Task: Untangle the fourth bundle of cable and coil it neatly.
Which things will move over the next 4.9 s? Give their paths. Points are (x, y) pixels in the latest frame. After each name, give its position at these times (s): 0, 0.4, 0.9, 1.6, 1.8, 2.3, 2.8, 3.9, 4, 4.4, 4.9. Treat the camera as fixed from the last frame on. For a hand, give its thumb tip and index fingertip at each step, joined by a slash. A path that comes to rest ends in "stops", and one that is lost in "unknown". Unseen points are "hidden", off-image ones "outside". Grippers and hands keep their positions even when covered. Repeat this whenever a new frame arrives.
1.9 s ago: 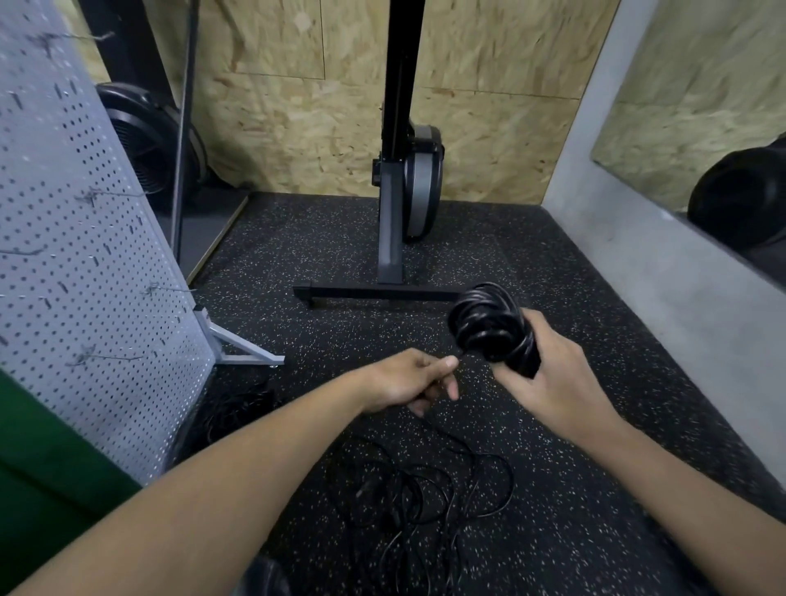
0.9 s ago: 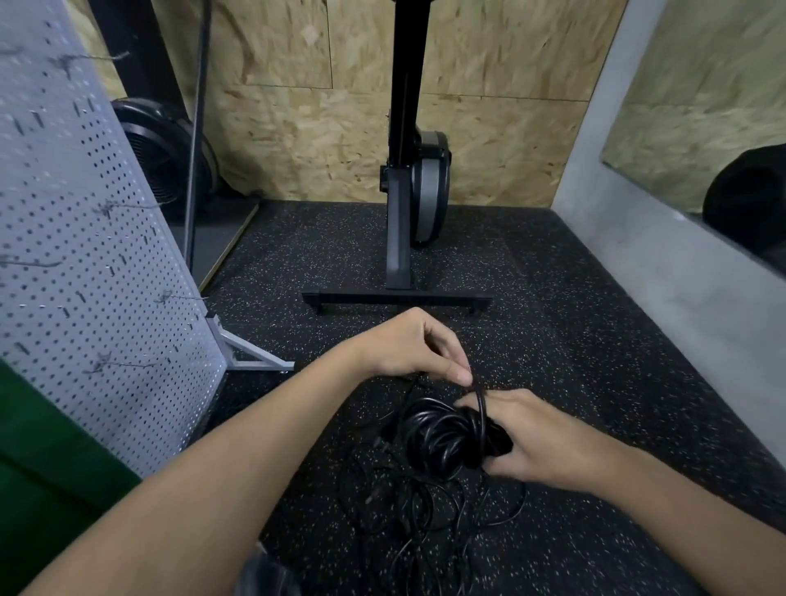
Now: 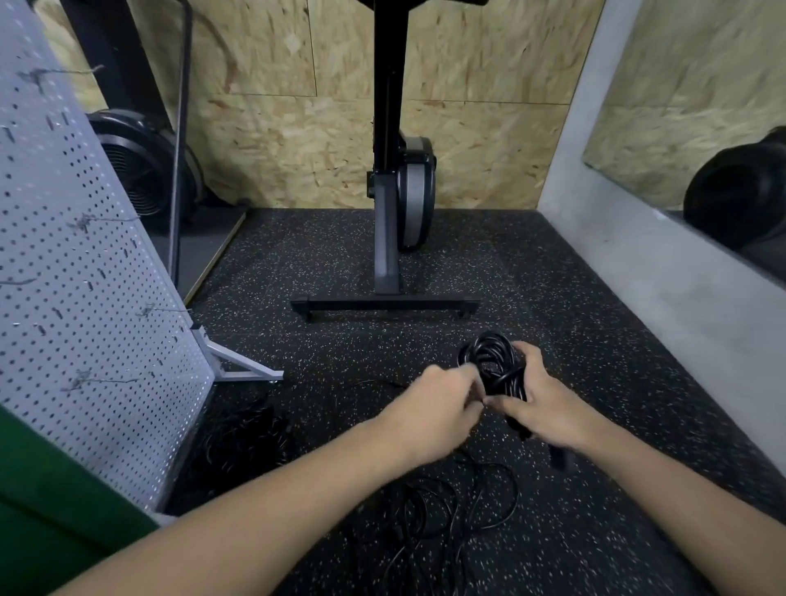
black power cable: (497, 369) (484, 377) (490, 366) (498, 346) (502, 342) (493, 347) (477, 350) (462, 348) (461, 349) (443, 367) (418, 376)
left hand: (476, 400)/(480, 399) (477, 384)/(473, 370) (497, 395)/(487, 379) (487, 346)/(496, 323) (483, 342)/(490, 313) (486, 342)/(485, 335) (465, 335)/(466, 350) (450, 342)/(424, 325) (450, 345)/(429, 314) (428, 371)/(426, 343) (400, 381)/(398, 344)
right hand: (482, 396)/(507, 340) (473, 410)/(476, 339) (479, 399)/(489, 342) (487, 377)/(505, 334) (485, 367)/(511, 332) (483, 375)/(509, 325) (470, 375)/(484, 318) (455, 376)/(468, 316) (454, 380)/(465, 318) (436, 397)/(442, 331) (403, 413)/(412, 370)

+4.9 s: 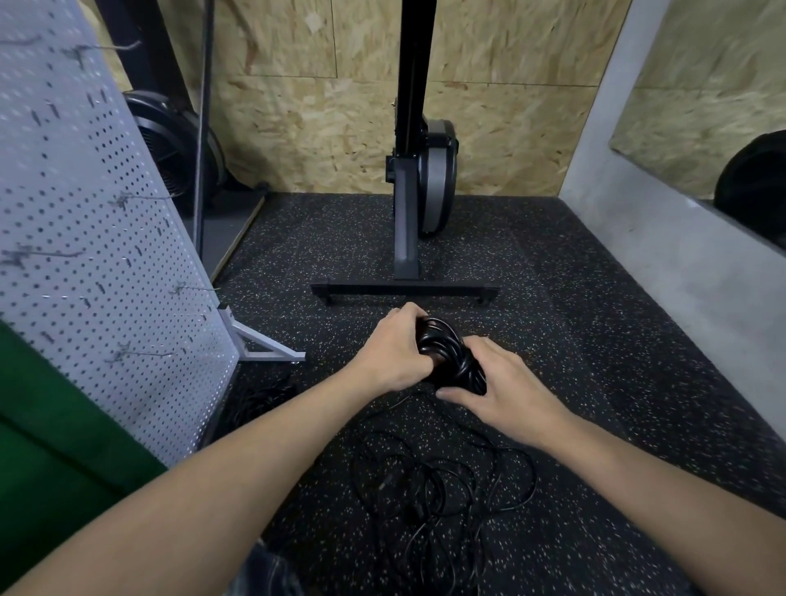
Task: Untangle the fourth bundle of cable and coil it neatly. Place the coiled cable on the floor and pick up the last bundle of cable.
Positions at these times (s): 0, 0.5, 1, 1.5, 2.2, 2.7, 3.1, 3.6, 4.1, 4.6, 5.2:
black power cable: (450, 356) (370, 373) (317, 373) (327, 406) (328, 436) (328, 436) (328, 436) hidden hidden hidden hidden
black power cable: (437, 489) (437, 489) (437, 489) (437, 489) (436, 507) (448, 507) (455, 503) (471, 442) (480, 417) (476, 412) (472, 437)
left hand: (430, 361)/(428, 325) (357, 410)/(369, 337) (312, 397)/(293, 372) (338, 434)/(310, 419) (360, 458)/(352, 428) (411, 513)/(426, 501) (420, 511)/(427, 497) (482, 396)/(473, 387) (608, 332)/(571, 329) (519, 362)/(524, 333) (485, 363)/(488, 362)
right hand: (436, 392)/(444, 350) (373, 402)/(373, 368) (354, 395)/(360, 341) (395, 430)/(390, 402) (434, 475)/(430, 458) (457, 554)/(453, 543) (465, 530)/(472, 544) (515, 438)/(527, 469) (568, 330)/(557, 334) (569, 339)/(547, 325) (554, 385)/(544, 390)

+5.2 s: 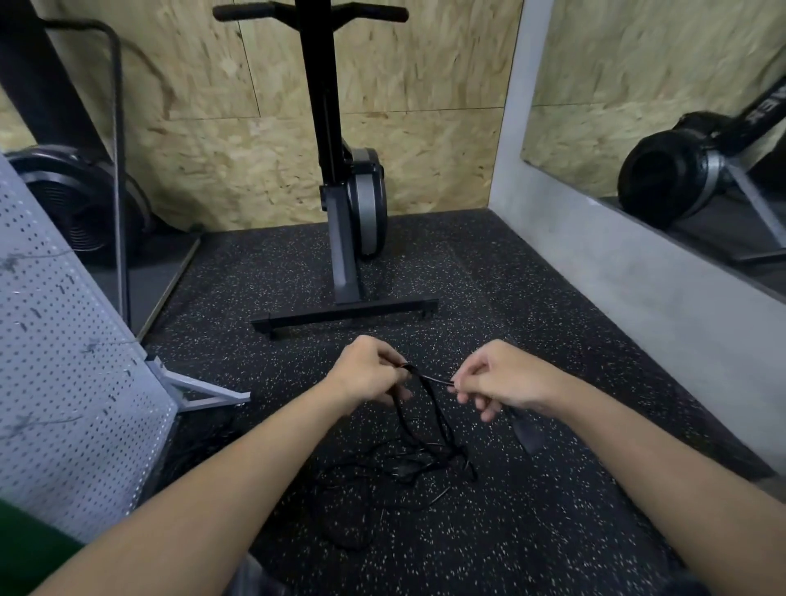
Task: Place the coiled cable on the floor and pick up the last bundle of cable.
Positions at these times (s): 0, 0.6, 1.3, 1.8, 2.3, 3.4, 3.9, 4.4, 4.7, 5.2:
black power cable: (420, 449) (432, 441) (414, 415) (417, 438) (406, 448) (413, 456) (413, 463) (415, 451) (421, 454) (422, 457)
left hand: (403, 374)/(406, 372) (427, 362)/(437, 355) (350, 336)/(366, 326) (364, 320)/(386, 313) (389, 321)/(408, 313) (401, 415)/(388, 433) (404, 359)/(413, 366) (425, 365)/(408, 364) (375, 297)/(383, 312) (356, 255)/(370, 272)
right hand: (464, 385)/(457, 391) (422, 379)/(430, 372) (459, 365)/(452, 367) (451, 393)/(439, 398) (455, 411)/(443, 413) (471, 410)/(447, 393) (446, 416)/(437, 405) (439, 374)/(430, 379) (518, 459)/(505, 468) (506, 453)/(504, 436)

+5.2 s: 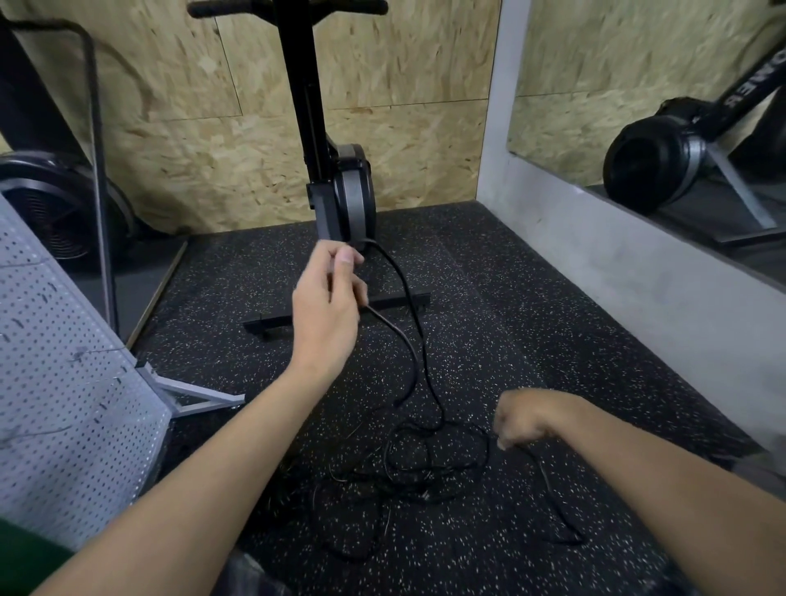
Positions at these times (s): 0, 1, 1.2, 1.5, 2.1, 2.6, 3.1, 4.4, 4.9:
black power cable: (418, 449) (425, 463) (422, 460) (419, 441) (421, 409) (425, 426) (451, 437) (416, 436) (414, 433)
left hand: (343, 251)/(358, 268) (352, 340)/(338, 369) (395, 343)/(375, 303) (389, 328)/(387, 345) (393, 285)/(398, 290) (391, 293)/(404, 300) (438, 394)/(425, 403) (426, 367)/(427, 356) (400, 351)/(400, 352)
right hand: (501, 441)/(499, 425) (460, 319)/(440, 331) (440, 307)/(418, 328) (461, 295)/(441, 314) (421, 340)/(422, 365) (425, 330)/(424, 356) (482, 298)/(478, 322) (422, 389)/(429, 397) (449, 359)/(459, 375)

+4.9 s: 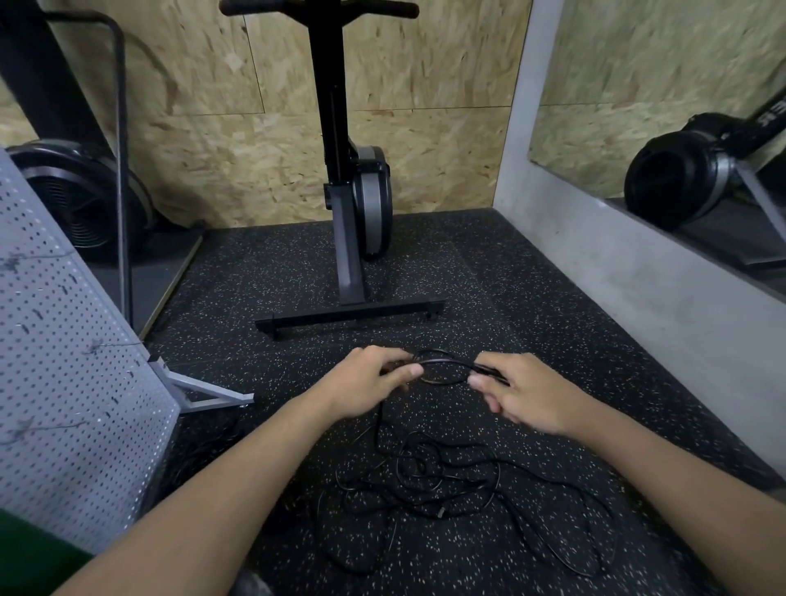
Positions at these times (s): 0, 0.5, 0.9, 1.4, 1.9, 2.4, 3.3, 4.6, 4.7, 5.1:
black power cable: (432, 452) (447, 434) (452, 440) (460, 401) (493, 371) (485, 384) (450, 381) (459, 335) (471, 319) (503, 331)
left hand: (421, 366)/(420, 366) (403, 332)/(419, 340) (398, 336)/(414, 338) (415, 326)/(412, 348) (462, 425)/(486, 403) (466, 391)/(462, 384) (418, 354)/(429, 346) (396, 304)/(420, 315) (431, 370)/(451, 361) (458, 386)/(457, 385)
right hand: (473, 378)/(482, 395) (458, 371)/(455, 383) (446, 376)/(453, 396) (454, 395)/(458, 406) (483, 323)/(461, 340) (495, 358)/(503, 374) (476, 384)/(488, 405) (456, 329)/(445, 350) (467, 318)/(453, 337) (507, 335)/(518, 351)

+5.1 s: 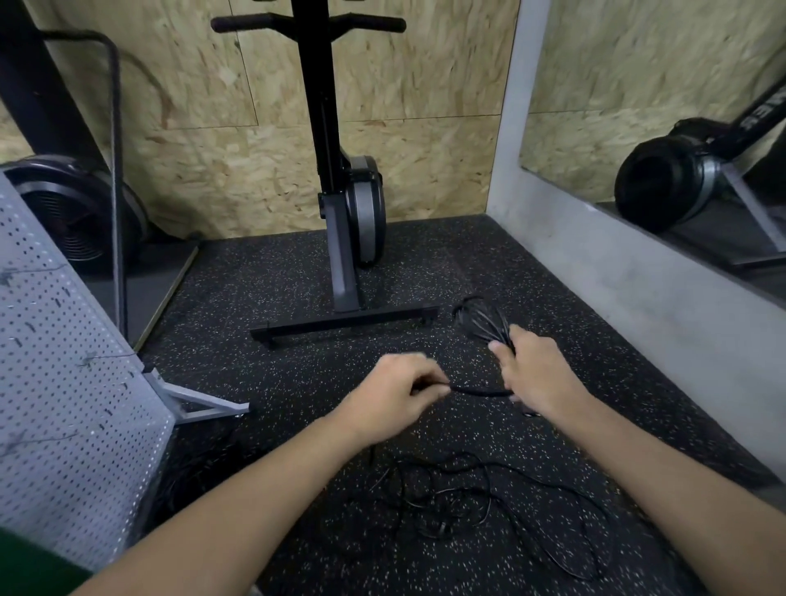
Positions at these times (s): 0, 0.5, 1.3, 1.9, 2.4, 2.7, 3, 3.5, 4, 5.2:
black power cable: (489, 334) (455, 362) (441, 366) (449, 347) (449, 351) (461, 333) (484, 330) (440, 374) (435, 383) (451, 343)
left hand: (446, 390)/(445, 388) (439, 364)/(438, 352) (404, 346)/(410, 354) (417, 348)/(435, 357) (417, 342)/(420, 347) (456, 445)/(467, 440) (444, 410)/(437, 422) (437, 362)/(441, 335) (414, 361)/(414, 363) (397, 326)/(411, 332)
right hand: (494, 339)/(505, 354) (463, 367)/(472, 383) (457, 380)/(470, 398) (450, 352)/(446, 370) (444, 359)/(442, 381) (449, 334)/(449, 357) (482, 340)/(486, 353) (443, 350)/(436, 384) (446, 391)/(463, 408) (446, 353)/(451, 371)

